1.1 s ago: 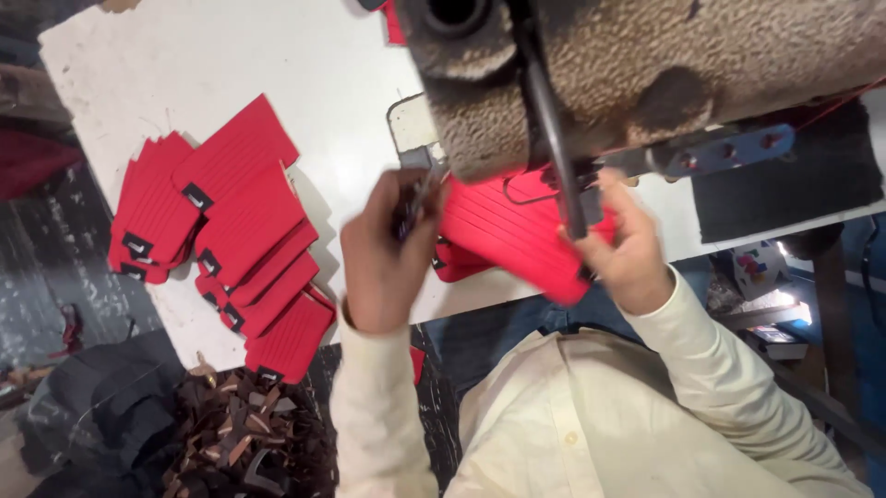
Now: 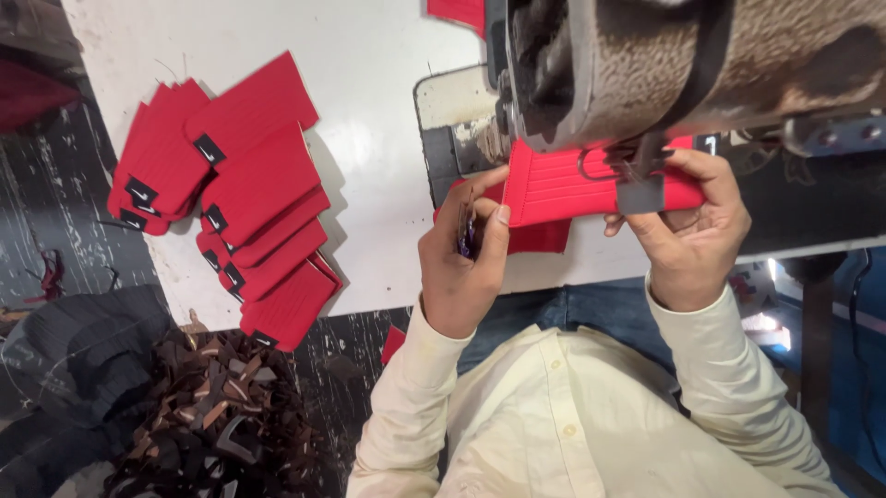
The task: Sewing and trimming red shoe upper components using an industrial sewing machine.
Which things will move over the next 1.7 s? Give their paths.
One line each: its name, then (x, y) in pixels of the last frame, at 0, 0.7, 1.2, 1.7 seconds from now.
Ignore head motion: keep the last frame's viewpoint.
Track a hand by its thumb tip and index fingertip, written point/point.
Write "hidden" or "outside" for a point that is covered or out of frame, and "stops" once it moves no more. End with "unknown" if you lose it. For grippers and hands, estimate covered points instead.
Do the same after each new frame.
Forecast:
red ribbed shoe upper piece: (598, 180) (594, 166) (542, 167) (513, 155)
small dark thread snips: (468, 231) (464, 215) (466, 195) (461, 167)
left hand: (504, 212)/(502, 171) (500, 201)/(496, 162) (502, 180)/(495, 141) (496, 157)/(492, 121)
right hand: (629, 198)/(662, 164) (629, 171)/(663, 140) (628, 147)/(649, 121) (623, 128)/(661, 61)

